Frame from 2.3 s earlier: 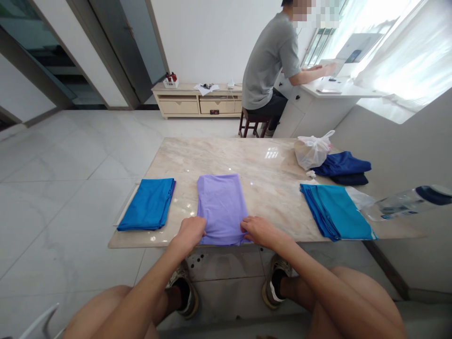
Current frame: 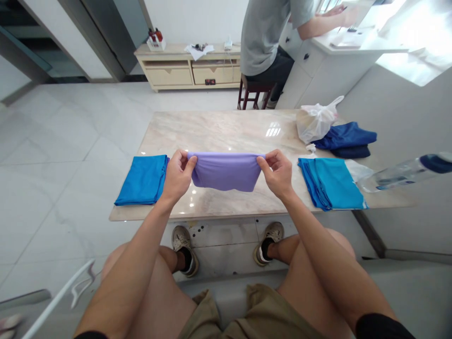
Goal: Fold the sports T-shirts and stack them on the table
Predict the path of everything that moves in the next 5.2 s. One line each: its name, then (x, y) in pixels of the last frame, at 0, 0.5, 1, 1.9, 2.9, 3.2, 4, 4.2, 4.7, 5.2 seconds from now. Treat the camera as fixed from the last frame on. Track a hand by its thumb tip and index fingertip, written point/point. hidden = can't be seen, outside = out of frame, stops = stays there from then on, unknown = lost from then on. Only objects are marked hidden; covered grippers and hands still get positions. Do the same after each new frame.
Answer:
lavender T-shirt: (225, 170) (229, 185) (228, 187) (218, 191) (138, 179) (132, 185) stops
left hand: (196, 156)/(191, 162) (207, 171)/(208, 171) (224, 190)/(227, 179) (212, 184)/(206, 178) (136, 184)/(130, 182) (131, 203)/(131, 200) (160, 299)/(150, 269) outside/(156, 319) (163, 334)/(138, 297) (190, 317)/(162, 313)
right hand: (257, 157)/(262, 162) (250, 167)/(248, 163) (226, 202)/(223, 185) (236, 180)/(233, 180) (214, 188)/(213, 178) (214, 188)/(212, 178) (319, 269)/(320, 247) (334, 333)/(331, 298) (302, 295)/(329, 271) (296, 284)/(324, 263)

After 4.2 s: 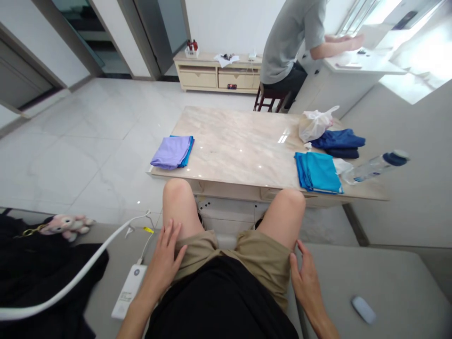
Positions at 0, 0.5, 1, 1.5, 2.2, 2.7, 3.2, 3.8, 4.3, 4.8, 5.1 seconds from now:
left hand: (183, 244)/(181, 225) (188, 222)/(176, 202) (202, 222)/(193, 202) (226, 223)/(227, 199) (210, 217)/(208, 198) (216, 219)/(217, 199) (229, 203)/(227, 182) (216, 188)/(216, 183) (210, 192)/(208, 188) (209, 184)/(208, 184) (215, 181)/(212, 183)
right hand: (292, 255)/(296, 240) (275, 230)/(295, 214) (272, 225)/(293, 210) (275, 211)/(292, 195) (287, 211)/(297, 194) (249, 202)/(246, 194) (262, 203)/(257, 196) (252, 199)/(247, 194) (249, 190)/(250, 179) (312, 169)/(312, 170) (315, 173)/(316, 175)

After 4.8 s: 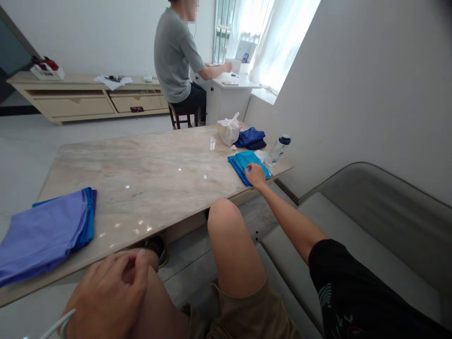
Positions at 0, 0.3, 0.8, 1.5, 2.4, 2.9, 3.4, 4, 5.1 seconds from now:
turquoise T-shirt with green logo: (249, 165) (250, 165) (218, 133) (169, 195) (176, 197) (169, 213) (162, 209) (172, 205) (174, 200)
left hand: (142, 256)/(141, 255) (150, 246)/(148, 249) (145, 247)/(145, 256) (166, 200)/(154, 200) (132, 169)/(142, 172) unknown
right hand: (247, 169)/(247, 169) (250, 170)/(251, 171) (234, 101)/(232, 106) (188, 164)/(191, 169) (162, 175)/(155, 165) (150, 190)/(152, 195) (171, 196)/(168, 196) (189, 185)/(195, 184) (205, 160)/(196, 156)

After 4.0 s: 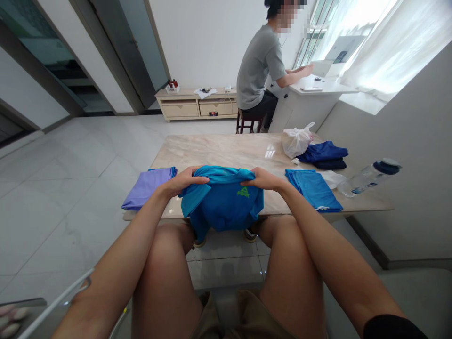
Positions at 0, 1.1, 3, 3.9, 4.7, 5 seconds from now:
left hand: (211, 183)/(214, 177) (183, 163)/(182, 167) (185, 175)/(187, 176) unknown
right hand: (241, 186)/(246, 187) (262, 166)/(253, 160) (278, 164)/(275, 161) (257, 160)/(262, 166) (242, 180)/(244, 172) (244, 176)/(247, 168)

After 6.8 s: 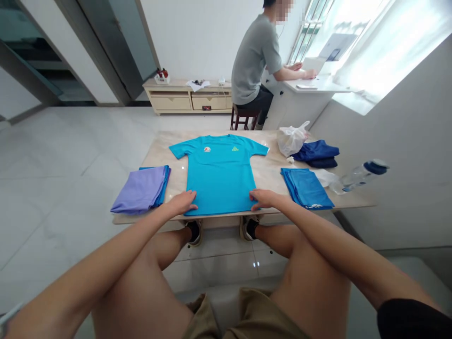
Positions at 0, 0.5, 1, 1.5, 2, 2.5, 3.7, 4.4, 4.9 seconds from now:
turquoise T-shirt with green logo: (220, 173) (220, 176) (221, 179) (219, 179) (216, 176) (216, 175) (212, 175) (210, 177) (217, 176)
left hand: (196, 208)/(194, 202) (195, 213)/(186, 212) (195, 204)/(198, 188) (217, 208)/(217, 201) (251, 194)/(245, 196) (240, 196)/(238, 197) (220, 187)/(218, 187) (227, 190)/(225, 190) (226, 187)/(220, 181)
right hand: (252, 210)/(251, 202) (261, 211)/(259, 212) (248, 197)/(245, 185) (251, 187)/(254, 189) (241, 188)/(239, 187) (247, 186)/(245, 186) (243, 184)/(239, 183) (230, 171)/(230, 177) (246, 183)/(247, 186)

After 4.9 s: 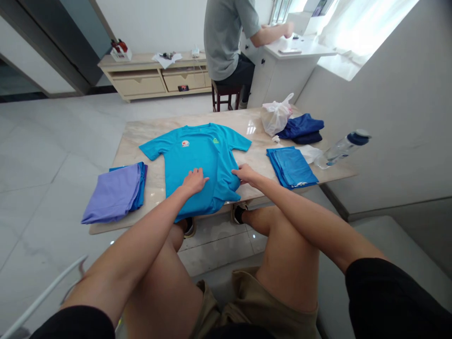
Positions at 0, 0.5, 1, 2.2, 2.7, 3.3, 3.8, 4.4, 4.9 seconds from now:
turquoise T-shirt with green logo: (198, 167) (205, 170) (206, 182) (217, 167) (209, 165) (208, 169) stops
left hand: (210, 178)/(203, 172) (211, 185)/(200, 169) (196, 203)/(197, 185) (187, 156)/(179, 148) (189, 165)/(183, 155) (187, 191)/(184, 179) (186, 188)/(185, 177) (187, 195)/(184, 182) (187, 195)/(184, 182)
right hand: (230, 171)/(232, 173) (246, 194)/(250, 196) (255, 213)/(261, 218) (237, 137)/(243, 130) (235, 165)/(237, 154) (236, 185)/(237, 172) (235, 183)/(236, 170) (235, 188)/(236, 174) (234, 189)/(236, 176)

